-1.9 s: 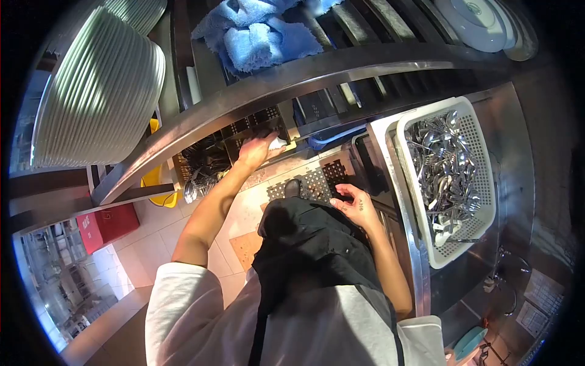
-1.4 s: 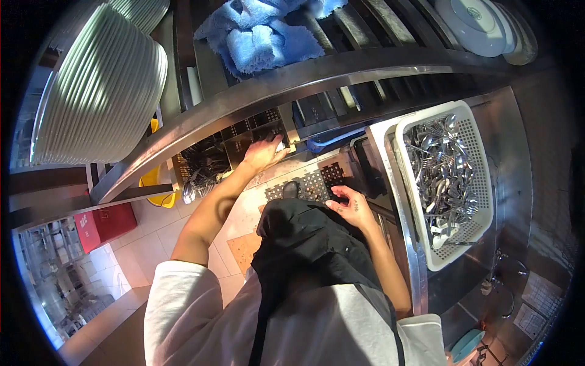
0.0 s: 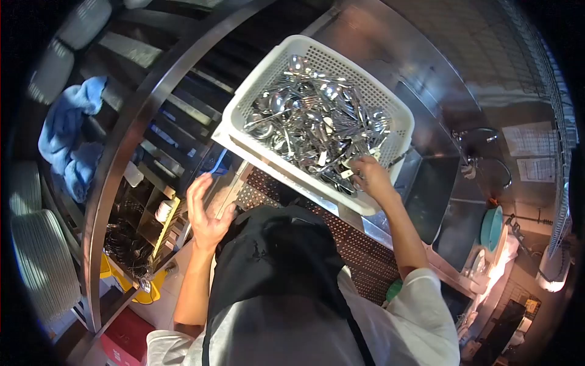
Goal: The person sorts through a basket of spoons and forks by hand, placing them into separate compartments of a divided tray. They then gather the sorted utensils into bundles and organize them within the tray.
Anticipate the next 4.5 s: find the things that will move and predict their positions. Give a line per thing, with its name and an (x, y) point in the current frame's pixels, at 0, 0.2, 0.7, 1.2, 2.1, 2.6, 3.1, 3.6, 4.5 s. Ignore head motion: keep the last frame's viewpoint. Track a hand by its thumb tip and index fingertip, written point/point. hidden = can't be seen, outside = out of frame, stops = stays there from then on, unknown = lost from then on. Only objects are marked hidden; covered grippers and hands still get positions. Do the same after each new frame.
stack of white ceramic spoons: hidden hidden (363, 137) (334, 116) (300, 111) (290, 126) (264, 130) (280, 104) (335, 121)
left hand: (232, 201)/(209, 178) (296, 181)/(283, 155) (370, 141)/(366, 126) (350, 119)/(346, 112) (306, 74)/(306, 78) (295, 98)/(289, 91) (267, 97)/(264, 94) (294, 80)/(290, 77) (356, 126)/(340, 105)
right hand: (355, 179)/(354, 168) (355, 175)/(352, 166) (375, 145)/(371, 145) (372, 171)/(380, 174) (368, 180)/(363, 177) (330, 155)/(332, 126) (332, 136)/(330, 128) (341, 111)/(336, 101) (337, 165)/(346, 129)

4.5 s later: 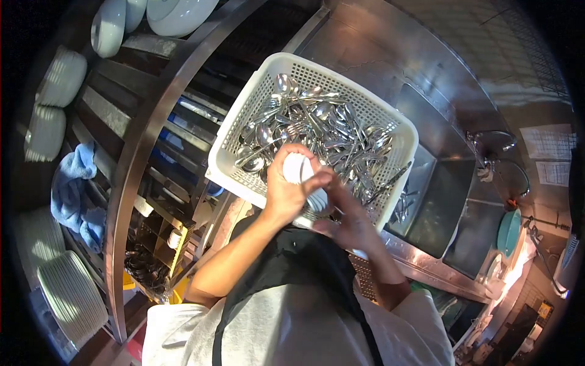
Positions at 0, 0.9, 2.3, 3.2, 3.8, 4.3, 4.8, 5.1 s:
stack of white ceramic spoons: (303, 178) (152, 251) hidden (165, 234) stops
left hand: (330, 178)/(311, 155) (154, 250)/(146, 249) (174, 232)/(171, 227) (153, 250)/(150, 242) (207, 248)/(205, 239) (273, 203)/(276, 193) (296, 179)/(299, 171) (293, 181)/(297, 174)
right hand: (312, 219)/(322, 178) (219, 273)/(211, 252) (215, 273)/(217, 252) (214, 274)/(215, 256) (358, 171)/(354, 159) (376, 137)/(375, 125) (379, 159)/(378, 155) (351, 211)/(354, 213)

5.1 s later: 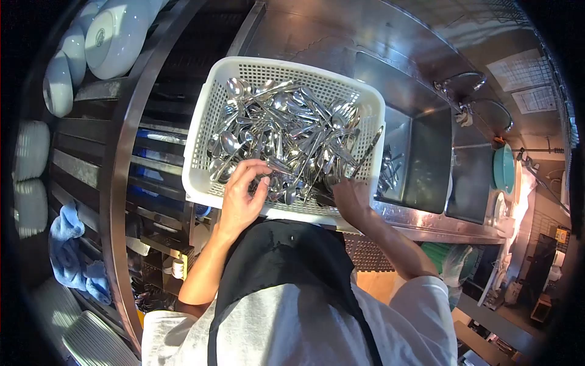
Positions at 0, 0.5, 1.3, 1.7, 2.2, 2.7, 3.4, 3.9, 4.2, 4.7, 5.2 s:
bunch of large metal serving spoons: hidden (272, 186) (225, 148) (308, 172) (176, 189) (141, 231) (147, 224) (145, 237) (147, 243) (150, 244) (161, 197)
left hand: (265, 180)/(267, 171) (281, 185)/(281, 174) (245, 134)/(227, 118) (322, 200)/(312, 147) (168, 174)/(138, 162) (131, 220)/(109, 209) (144, 210)/(125, 199) (140, 225)/(122, 217) (142, 231)/(125, 223) (143, 233)/(126, 225) (154, 183)/(156, 162)
right hand: (337, 192)/(340, 193) (338, 189)/(344, 191) (341, 198)/(340, 198) (355, 164)/(359, 179) (240, 172)/(243, 172) (224, 178)/(227, 172) (217, 169)/(223, 155) (217, 174)/(213, 167) (223, 168)/(220, 162) (221, 171)/(222, 168) (209, 131)/(185, 133)

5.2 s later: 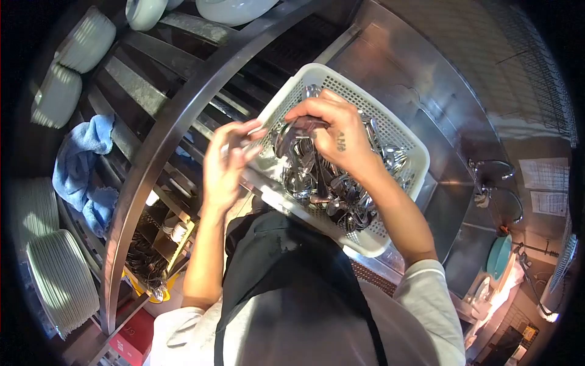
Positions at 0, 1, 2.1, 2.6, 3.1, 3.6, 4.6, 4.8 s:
bunch of large metal serving spoons: (240, 160) (271, 155) (310, 160) (205, 260) (155, 333) (153, 294) stops
metal ladle: hidden (361, 165) (374, 164) (406, 150) (276, 253) (211, 304) (181, 307) (155, 312)
left hand: (245, 144)/(247, 125) (267, 126)/(268, 117) (316, 126)/(310, 114) (182, 265)/(166, 242) (155, 337)/(143, 340) (151, 295)/(142, 290) (154, 307)/(140, 294) (142, 320)/(133, 308)
right hand: (316, 127)/(294, 116) (344, 128)/(348, 127) (380, 156)/(383, 147) (435, 122)/(429, 109) (287, 257)/(269, 241) (206, 309)/(198, 296) (171, 315)/(166, 302) (157, 324)/(138, 321)

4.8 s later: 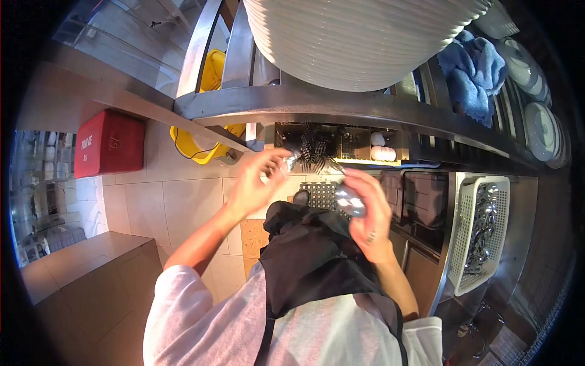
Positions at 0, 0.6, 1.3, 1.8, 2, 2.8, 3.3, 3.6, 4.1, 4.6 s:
bunch of metal table spoons: hidden hidden hidden hidden hidden (510, 190) (505, 194) (506, 191) (507, 205) (510, 199)
left hand: (287, 172)/(280, 145) (279, 100)/(275, 96) (265, 91)/(258, 88) (278, 103)/(265, 98) (337, 156)/(323, 147) (517, 192)/(513, 192) (510, 199)/(508, 193) (511, 193)/(508, 193) (507, 212)/(505, 201) (516, 197)/(511, 196)
right hand: (353, 208)/(348, 179) (348, 210)/(353, 188) (389, 245)/(401, 231) (476, 262)/(476, 258) (491, 236)/(492, 235) (498, 190)/(500, 191) (514, 195)/(513, 193) (494, 188)/(499, 189) (512, 207)/(513, 207) (498, 210)/(499, 212)

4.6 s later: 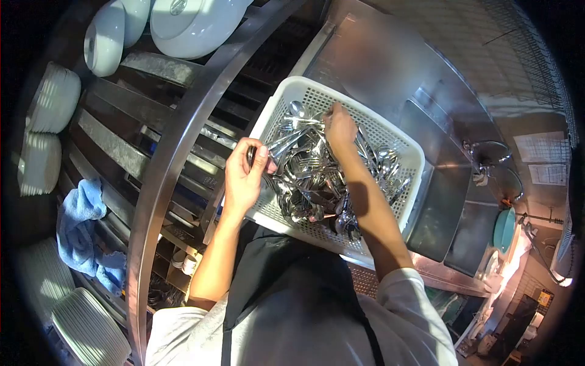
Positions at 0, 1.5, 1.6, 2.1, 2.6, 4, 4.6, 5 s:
bunch of metal table spoons: (260, 167) (280, 127) (265, 145) (284, 162) (304, 188) (301, 178) (272, 178) (313, 204)
left hand: (266, 146)/(265, 149) (294, 105)/(296, 101) (269, 116)/(273, 111) (281, 145)/(282, 135) (306, 147)/(312, 156) (289, 140)/(290, 137) (237, 141)/(245, 138) (321, 182)/(315, 174)
right hand: (327, 115)/(334, 112) (297, 107)/(291, 91) (292, 109)/(293, 97) (293, 139)/(294, 136) (385, 156)/(380, 150) (359, 205)/(359, 194) (318, 229)/(328, 196) (324, 231)/(329, 219)

